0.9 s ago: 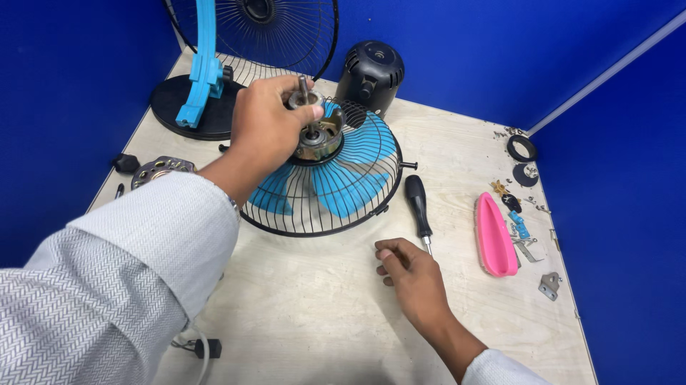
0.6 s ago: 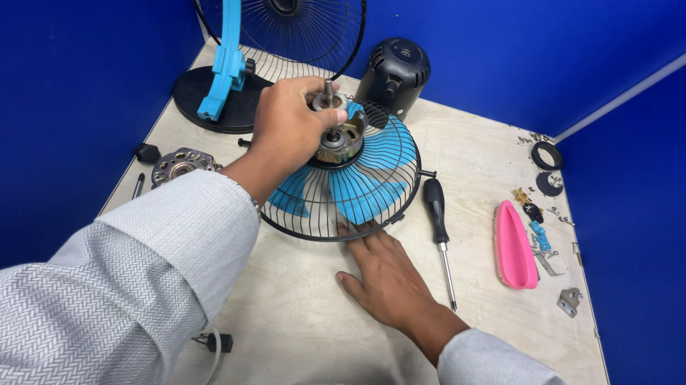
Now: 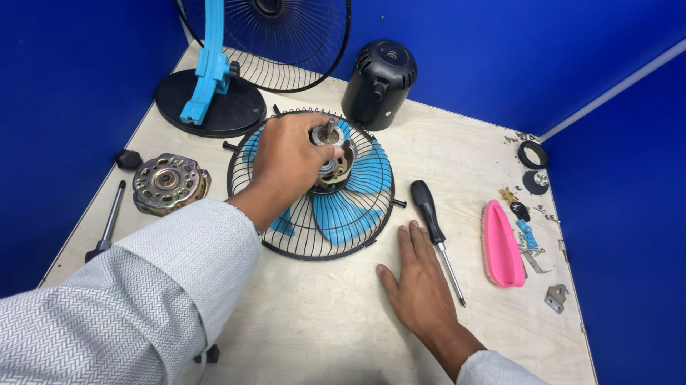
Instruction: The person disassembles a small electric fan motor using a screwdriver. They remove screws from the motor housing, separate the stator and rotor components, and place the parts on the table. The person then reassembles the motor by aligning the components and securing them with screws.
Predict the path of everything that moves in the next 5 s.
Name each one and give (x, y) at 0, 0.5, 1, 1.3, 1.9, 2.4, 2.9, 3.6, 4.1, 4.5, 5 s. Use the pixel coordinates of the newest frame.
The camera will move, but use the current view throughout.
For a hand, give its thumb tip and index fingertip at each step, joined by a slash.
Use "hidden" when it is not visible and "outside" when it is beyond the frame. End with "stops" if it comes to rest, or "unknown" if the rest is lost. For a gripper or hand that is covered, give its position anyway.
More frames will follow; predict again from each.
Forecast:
copper-wound stator with wires: hidden hidden (198, 247) (198, 247) (207, 241) (195, 242) (205, 234) (227, 255) (221, 257) (185, 254) (153, 233)
left hand: (339, 152)/(331, 125) (324, 179)/(317, 135) (243, 258)/(225, 211) (242, 261)/(225, 214) (243, 267)/(231, 214) (233, 265)/(201, 204) (200, 197)/(192, 197) (271, 270)/(227, 240) (259, 288)/(237, 235) (215, 285)/(203, 221) (184, 260)/(172, 197)
right hand: (379, 267)/(405, 224) (426, 274)/(432, 242) (439, 279)/(432, 254) (441, 281)/(434, 254) (444, 289)/(435, 259) (444, 294)/(434, 262) (446, 294)/(435, 264) (449, 294)/(440, 265) (451, 292)/(439, 273) stops

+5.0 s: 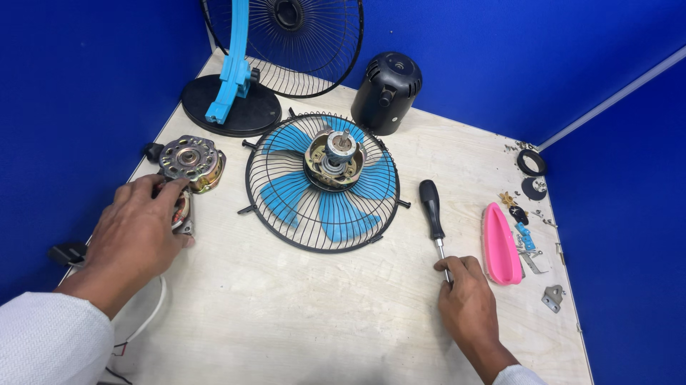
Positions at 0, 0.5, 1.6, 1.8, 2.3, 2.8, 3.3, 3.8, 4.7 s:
fan guard with blue blades and rotor: (325, 180) (325, 180) (322, 184) (322, 182) (322, 174) (317, 181) (333, 152) (312, 192) (300, 197)
copper-wound stator with wires: (163, 213) (173, 192) stops
left hand: (191, 244)/(181, 184) (255, 223)/(241, 162) (295, 231)/(289, 168) (303, 218)/(292, 155) (351, 147)/(340, 127) (313, 122)/(319, 126) (289, 68)/(307, 79) (338, 151)/(340, 147) (320, 182)/(309, 134)
right hand: (447, 285)/(440, 267) (448, 286)/(441, 269) (444, 282)/(438, 267) (440, 283)/(438, 265) (437, 288)/(431, 262) (434, 290)/(429, 261) (435, 290)/(430, 261) (432, 292)/(429, 262) (574, 245)/(521, 238)

